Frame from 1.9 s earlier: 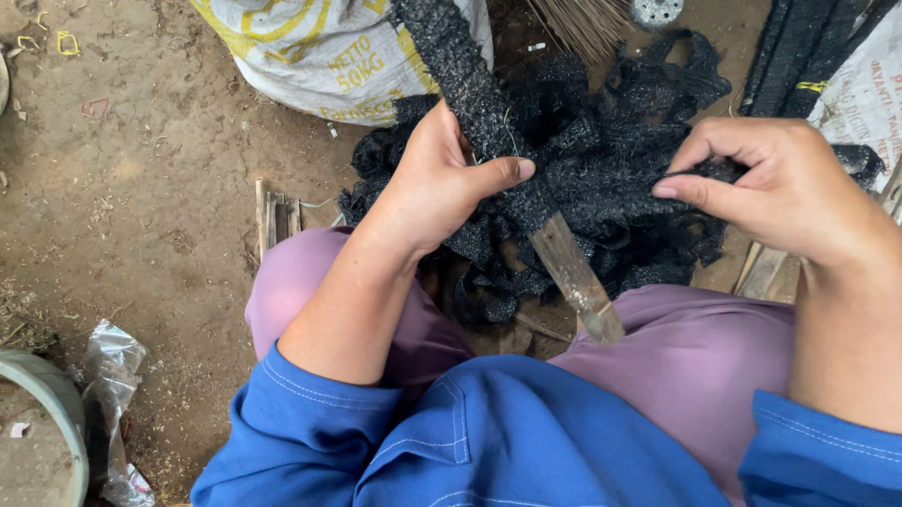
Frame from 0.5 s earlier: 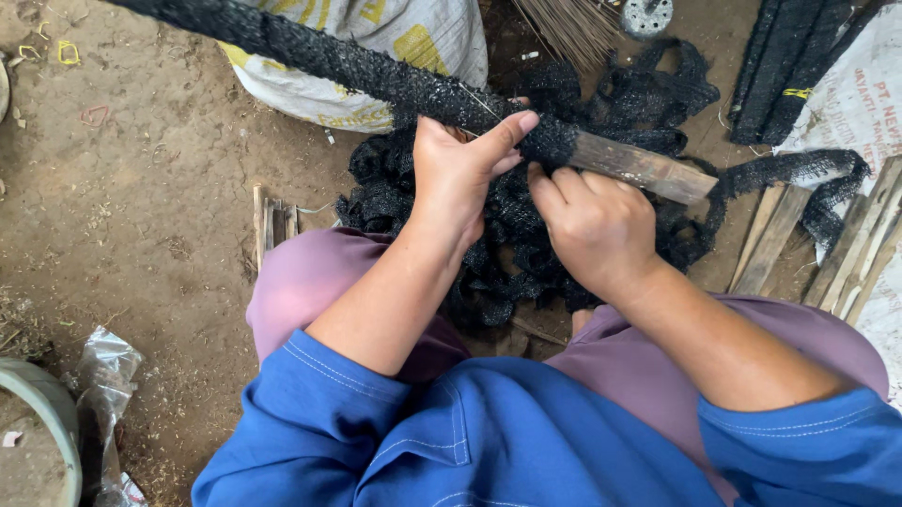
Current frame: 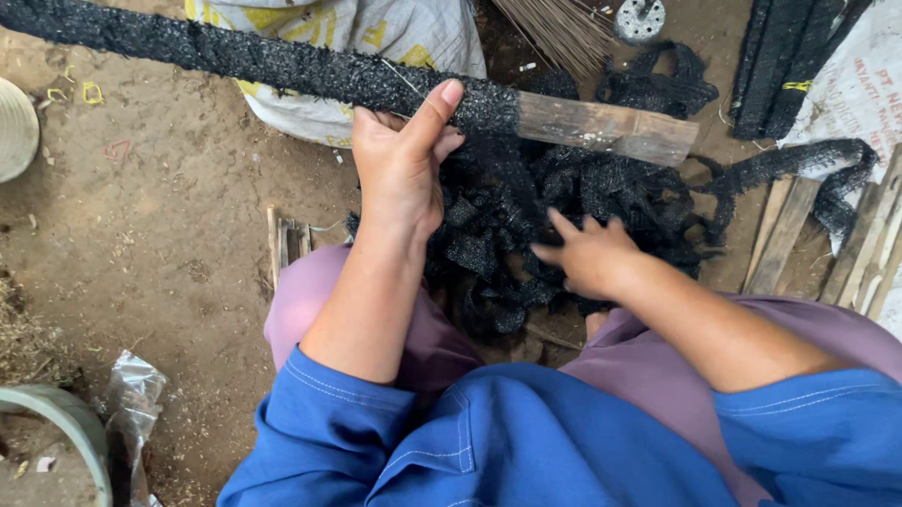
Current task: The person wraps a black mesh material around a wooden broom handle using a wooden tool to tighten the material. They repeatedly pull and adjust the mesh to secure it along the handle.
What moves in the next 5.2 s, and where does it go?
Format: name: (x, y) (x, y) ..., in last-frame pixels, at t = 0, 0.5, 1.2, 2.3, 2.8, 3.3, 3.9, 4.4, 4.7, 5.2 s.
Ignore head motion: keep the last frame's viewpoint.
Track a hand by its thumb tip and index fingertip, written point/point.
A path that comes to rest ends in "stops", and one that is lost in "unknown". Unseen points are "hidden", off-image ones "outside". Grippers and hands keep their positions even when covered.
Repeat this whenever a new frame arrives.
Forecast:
mesh-wrapped wooden slat: (359, 79) (482, 114) (477, 116) (404, 99) (404, 105) (407, 92) (345, 89) (459, 113) (482, 130) (490, 134)
black mesh strip: (496, 176) (555, 225) (585, 179) (563, 157) (562, 155) (534, 151) (514, 173) (546, 198) (550, 222) (541, 249)
left hand: (453, 86)/(430, 85) (543, 144)/(517, 142) (541, 167)/(497, 142) (483, 124)/(524, 94) (537, 154)/(530, 128) (502, 126)/(492, 130) (480, 113)/(471, 96) (522, 164)/(516, 140) (522, 191)/(523, 159) (533, 206)/(534, 181)
right hand: (564, 282)/(519, 242) (600, 241)/(530, 210) (594, 191)/(606, 186) (557, 161)/(575, 174) (558, 162)/(575, 181) (562, 178)/(555, 157) (548, 235)/(548, 190) (556, 212)/(538, 204) (566, 181)/(529, 208) (544, 224)/(498, 268)

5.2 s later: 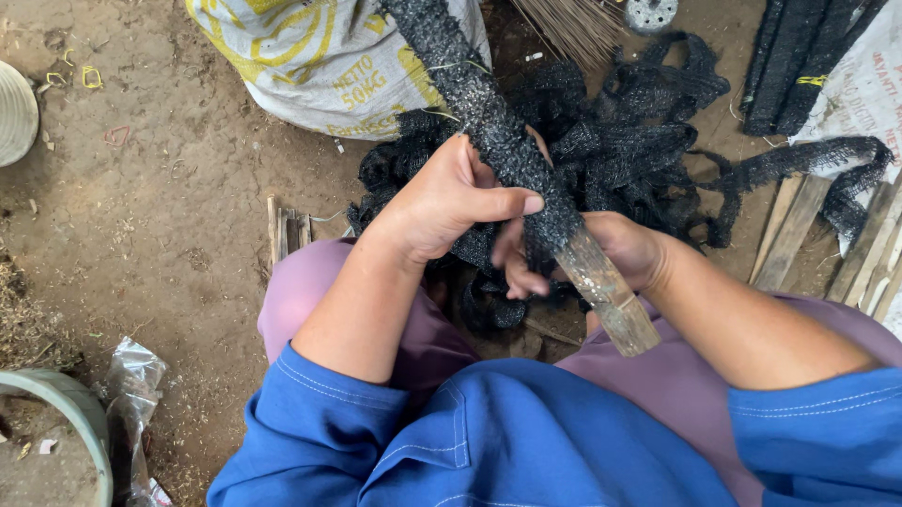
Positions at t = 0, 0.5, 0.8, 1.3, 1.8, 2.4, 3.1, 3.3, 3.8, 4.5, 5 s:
mesh-wrapped wooden slat: (493, 127) (476, 128) (466, 119) (454, 100) (418, 99) (379, 85) (359, 80) (377, 83) (422, 96) (394, 100) (418, 105)
black mesh strip: (544, 246) (549, 206) (573, 192) (550, 183) (556, 166) (554, 156) (526, 192) (544, 189) (545, 172) (529, 207) (543, 172)
left hand: (536, 202)/(538, 176) (515, 190)/(515, 165) (506, 183)/(506, 160) (527, 162)/(516, 158) (541, 160)/(497, 106) (519, 131)/(469, 93) (513, 129)/(473, 99) (525, 134)/(489, 98) (528, 154)/(500, 117) (508, 147)/(466, 104) (516, 150)/(488, 116)
right hand: (547, 220)/(500, 265) (548, 214)/(543, 215) (576, 194)/(585, 189) (550, 196)/(569, 194) (547, 181)/(552, 178) (594, 177)/(603, 174) (543, 282)/(539, 221) (528, 229)/(551, 168) (553, 178)/(557, 162) (527, 248)/(513, 238) (557, 178)/(550, 165)

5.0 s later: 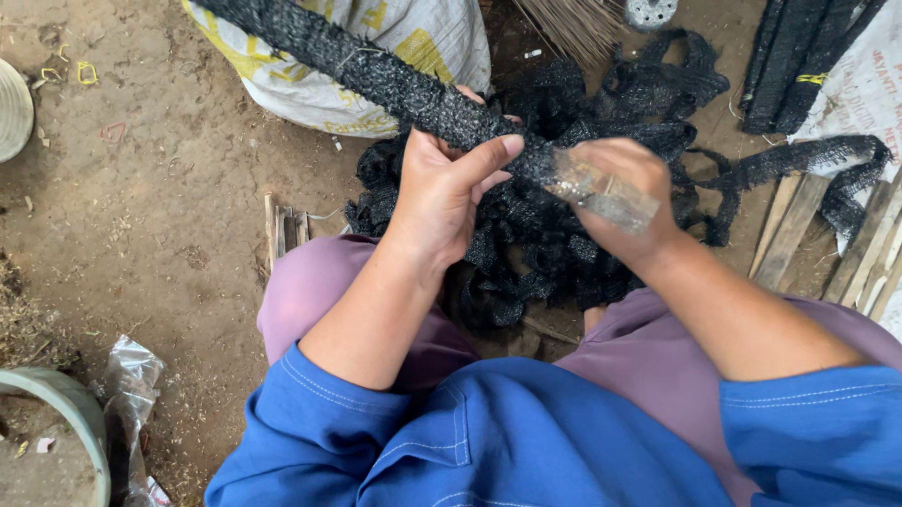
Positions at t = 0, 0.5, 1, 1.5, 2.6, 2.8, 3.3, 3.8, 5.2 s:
mesh-wrapped wooden slat: (416, 99) (465, 116) (475, 119) (481, 119) (351, 96) (340, 88) (333, 82) (429, 95) (389, 95)
black mesh strip: (543, 166) (578, 188) (586, 198) (601, 195) (559, 171) (551, 169) (527, 186) (556, 176) (566, 162)
left hand: (516, 144)/(487, 109) (518, 175)/(496, 114) (524, 185)/(507, 125) (527, 186)/(512, 117) (537, 157)/(467, 102) (528, 139)/(463, 102) (500, 111)/(446, 82) (531, 147)/(474, 92) (522, 131)/(464, 99)
right hand: (557, 173)/(550, 159) (584, 202)/(567, 173) (595, 207)/(595, 187) (604, 209)/(636, 176) (544, 194)/(548, 194) (541, 207)/(535, 184) (561, 246)/(554, 208) (550, 185)/(546, 176) (560, 185)/(564, 195)

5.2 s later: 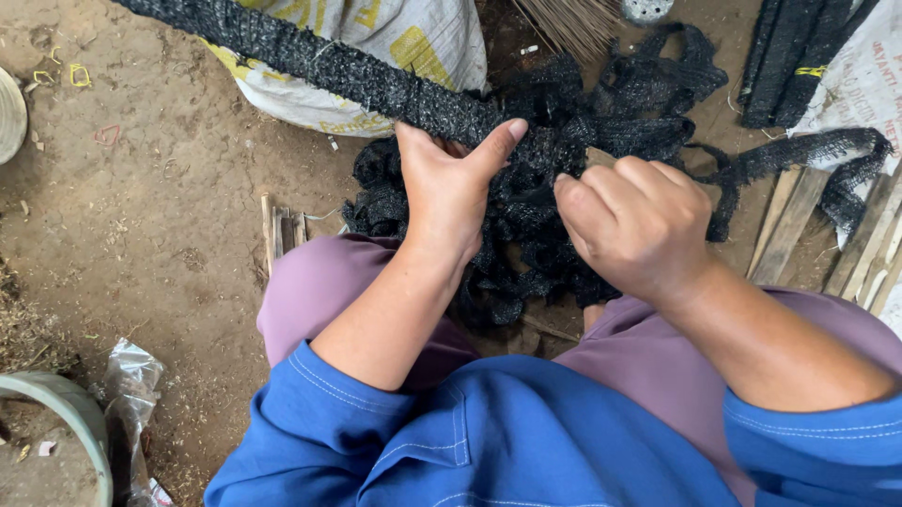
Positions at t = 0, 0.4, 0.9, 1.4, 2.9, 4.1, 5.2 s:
mesh-wrapped wooden slat: (388, 90) (375, 87) (365, 89) (380, 87) (451, 88) (326, 84) (331, 85)
black mesh strip: (567, 158) (565, 157) (563, 158) (561, 157) (622, 143) (562, 181) (578, 184)
left hand: (522, 126)/(463, 94) (514, 124)/(472, 102) (543, 144)/(501, 114) (546, 144)/(484, 106) (523, 140)/(479, 78) (510, 134)/(436, 91) (507, 132)/(430, 91)
right hand: (560, 181)/(565, 190) (561, 175)/(561, 182) (561, 178)/(560, 195) (551, 177)/(542, 174) (674, 123)/(636, 111) (549, 234)/(538, 217) (581, 207)/(571, 234)

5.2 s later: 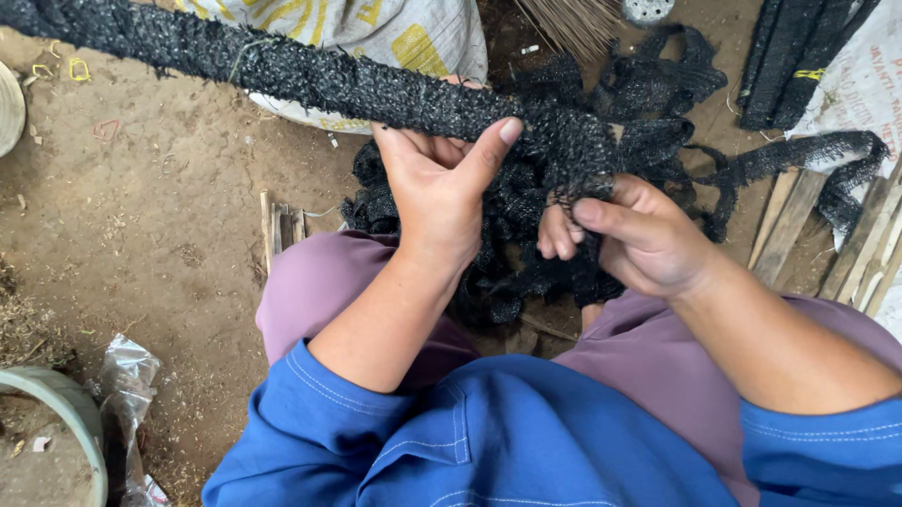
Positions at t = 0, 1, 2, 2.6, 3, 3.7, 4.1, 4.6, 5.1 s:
mesh-wrapped wooden slat: (331, 82) (433, 83) (325, 86) (303, 104) (305, 110) (330, 84) (400, 90) (437, 102) (469, 115)
black mesh strip: (581, 183) (644, 147) (586, 165) (571, 155) (568, 154) (575, 159) (581, 190) (611, 195) (609, 196)
left hand: (509, 129)/(431, 88) (523, 146)/(460, 77) (491, 127)/(415, 86) (477, 123)/(390, 82) (481, 125)/(389, 89) (473, 123)/(411, 88) (478, 135)/(421, 75) (489, 152)/(443, 75) (516, 187)/(470, 67)
right hand: (584, 206)/(574, 233) (655, 133)/(625, 119) (552, 206)/(572, 184) (572, 180)/(571, 157) (567, 177)/(575, 156) (567, 169)/(577, 163) (593, 183)/(605, 170) (628, 200)/(621, 177) (620, 201)/(591, 178)

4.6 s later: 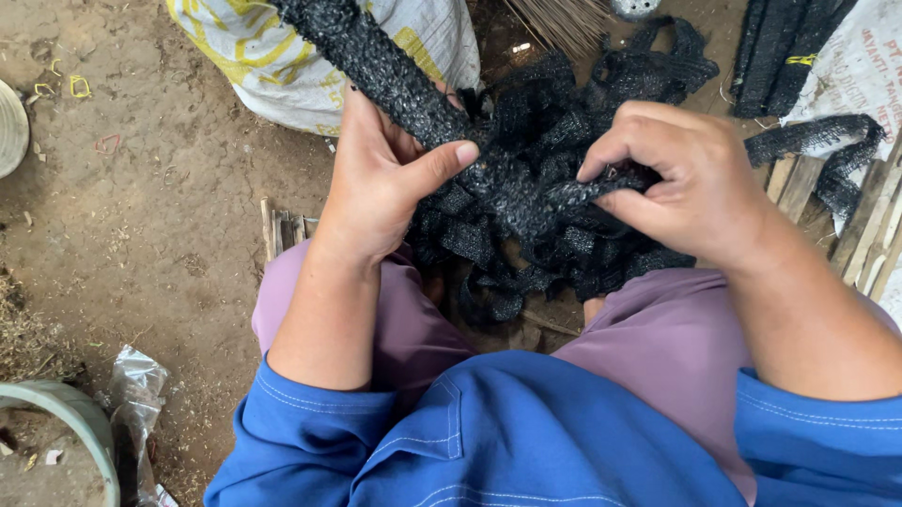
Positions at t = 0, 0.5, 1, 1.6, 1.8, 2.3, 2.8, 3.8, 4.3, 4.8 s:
mesh-wrapped wooden slat: (416, 106) (449, 116) (440, 102) (445, 99) (445, 100) (445, 99) (453, 104) (452, 115) stops
black mesh strip: (592, 189) (591, 190) (565, 228) (551, 217) (542, 212) (521, 210) (551, 154) (590, 189) (594, 205) (581, 203)
left hand: (469, 152)/(421, 79) (498, 185)/(448, 71) (518, 160)/(461, 94) (532, 158)/(474, 97) (531, 160)/(473, 92) (529, 155)/(471, 86) (526, 164)/(471, 83) (518, 168)/(461, 73) (519, 172)/(466, 80) (514, 172)/(463, 72)
right hand: (609, 194)/(599, 171) (602, 195)/(572, 173) (578, 254)/(538, 196) (549, 204)/(545, 193) (555, 213)/(539, 182) (538, 193)/(542, 178) (567, 176)/(564, 143) (621, 216)/(619, 181) (581, 212)/(585, 195) (576, 226)/(554, 199)

